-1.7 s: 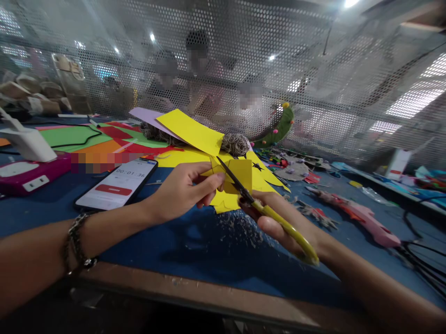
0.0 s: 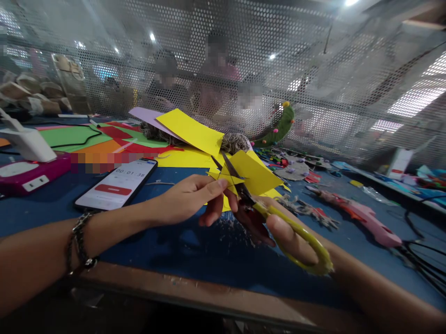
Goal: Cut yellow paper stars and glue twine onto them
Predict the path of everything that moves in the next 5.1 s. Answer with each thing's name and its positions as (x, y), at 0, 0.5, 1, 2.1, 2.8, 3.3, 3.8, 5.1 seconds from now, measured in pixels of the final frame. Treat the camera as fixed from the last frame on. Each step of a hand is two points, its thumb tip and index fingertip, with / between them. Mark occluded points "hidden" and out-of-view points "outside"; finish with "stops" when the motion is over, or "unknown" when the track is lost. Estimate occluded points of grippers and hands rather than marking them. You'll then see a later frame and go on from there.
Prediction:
scissors with yellow and red handles: (255, 204) (252, 204) (249, 203) (256, 181) (313, 141) (296, 165) (287, 178) (341, 136)
small yellow paper star: (222, 178) (226, 178) (227, 178) (223, 187) (198, 190) hidden hidden (190, 188)
small yellow paper offcut: (252, 173) (249, 172) (248, 172) (230, 199) stops
large curved yellow sheet with a drawn star: (270, 193) (270, 193) (270, 193) (270, 193) (270, 193) (270, 193) (271, 197) (325, 159)
left hand: (229, 181)/(233, 217) (228, 179)/(235, 211) (227, 181)/(231, 211) (219, 178)/(215, 197) (196, 180)/(197, 182) (214, 186)/(208, 177) (244, 209)/(232, 190) (192, 186)/(190, 178)
right hand: (269, 219)/(245, 226) (262, 209)/(254, 226) (257, 205)/(253, 229) (242, 186)/(255, 200) (298, 145)/(297, 165) unknown

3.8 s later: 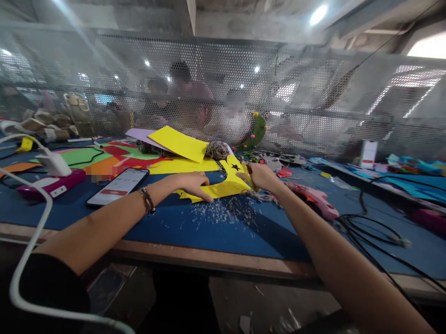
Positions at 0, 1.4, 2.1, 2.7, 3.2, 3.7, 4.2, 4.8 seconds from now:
scissors with yellow and red handles: (250, 173) (275, 138) (266, 150) (232, 166) (221, 173) (211, 181) (211, 180) (210, 177)
large curved yellow sheet with a drawn star: (230, 186) (252, 154) (228, 156) (195, 160) (174, 140) (167, 138) (173, 140) (179, 146)
left hand: (214, 198)/(209, 187) (175, 185)/(175, 179) (215, 180)/(213, 168) (206, 170)/(211, 176) (187, 150)/(191, 164) (181, 147)/(187, 163) (191, 154)/(194, 171) (194, 160)/(197, 175)
right hand: (236, 173)/(244, 175) (262, 150)/(262, 146) (248, 149)/(251, 155) (212, 170)/(226, 174) (208, 178)/(211, 183) (202, 193)/(208, 190) (203, 190)/(208, 189) (204, 177)/(214, 194)

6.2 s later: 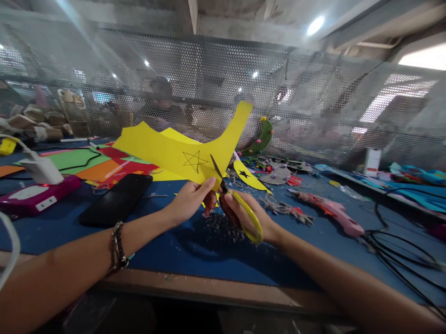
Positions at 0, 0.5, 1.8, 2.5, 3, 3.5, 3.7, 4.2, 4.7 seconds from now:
scissors with yellow and red handles: (229, 193) (229, 192) (235, 188) (273, 162) (267, 162) (260, 167) (251, 175) (236, 188) (236, 188)
large curved yellow sheet with a drawn star: (194, 161) (195, 161) (203, 161) (247, 127) (244, 132) (238, 140) (223, 150) (205, 163) (202, 164)
left hand: (215, 178)/(214, 206) (216, 177)/(219, 195) (205, 165)/(204, 189) (177, 137)/(192, 148) (215, 212)/(215, 199) (221, 212)/(218, 187) (222, 203)/(222, 179) (212, 173)/(211, 195) (208, 172)/(206, 194)
right hand: (226, 194)/(230, 214) (224, 194)/(232, 214) (231, 188)/(233, 211) (276, 155)/(261, 179) (269, 159)/(256, 178) (260, 164)/(250, 184) (248, 173)/(241, 194) (233, 190)/(232, 209) (233, 189)/(241, 206)

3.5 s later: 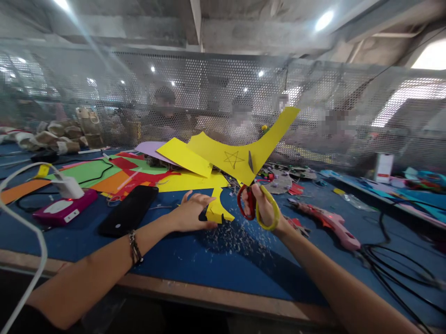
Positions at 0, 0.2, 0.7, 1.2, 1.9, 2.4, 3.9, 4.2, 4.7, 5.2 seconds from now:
scissors with yellow and red handles: (254, 185) (244, 192) (231, 205) (230, 205) (227, 210) (228, 212) stops
large curved yellow sheet with a drawn star: (233, 159) (220, 168) (203, 181) (200, 182) (204, 182) (204, 184) (208, 188) stops
left hand: (218, 224)/(217, 199) (218, 218)/(220, 193) (209, 190)/(209, 210) (206, 189)/(204, 209) (205, 189)/(199, 210) (205, 190)/(200, 210) (208, 196)/(206, 212) stops
right hand: (253, 182)/(245, 198) (242, 191)/(236, 208) (227, 208)/(227, 223) (226, 207)/(235, 221) (229, 220)/(228, 227) (231, 220)/(234, 229) (233, 228)/(228, 228) (233, 225)/(227, 225) (232, 224)/(232, 230) (232, 225)/(232, 230)

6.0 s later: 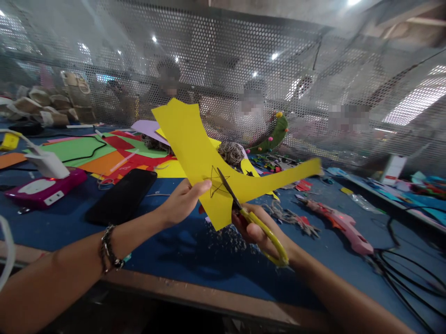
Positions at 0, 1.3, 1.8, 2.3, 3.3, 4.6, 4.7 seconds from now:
scissors with yellow and red handles: (243, 212) (255, 215) (250, 211) (250, 211) (250, 213) stops
left hand: (214, 182)/(217, 193) (219, 186)/(211, 212) (214, 178)/(214, 189) (215, 182)/(205, 197) (213, 181)/(207, 195) (220, 189)/(214, 202) (221, 189)/(216, 202)
right hand: (251, 229)/(244, 229) (262, 227)/(246, 229) (254, 227)/(243, 226) (245, 217)/(246, 224) (254, 227)/(240, 225) unknown

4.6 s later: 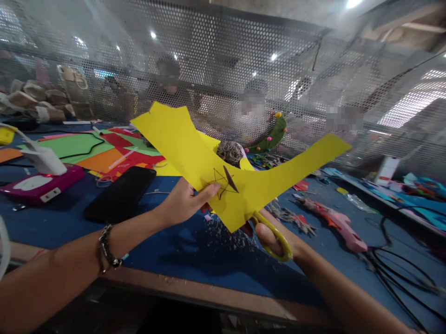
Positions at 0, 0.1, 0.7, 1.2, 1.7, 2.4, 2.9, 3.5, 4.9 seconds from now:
large curved yellow sheet with a drawn star: (223, 183) (224, 185) (226, 188) (226, 183) (231, 178) (241, 182) (239, 182) (240, 181) (241, 185)
left hand: (220, 187)/(214, 200) (222, 187)/(216, 200) (226, 189)/(219, 228) (206, 165)/(206, 183) (209, 168)/(215, 175) (220, 186)/(213, 218) stops

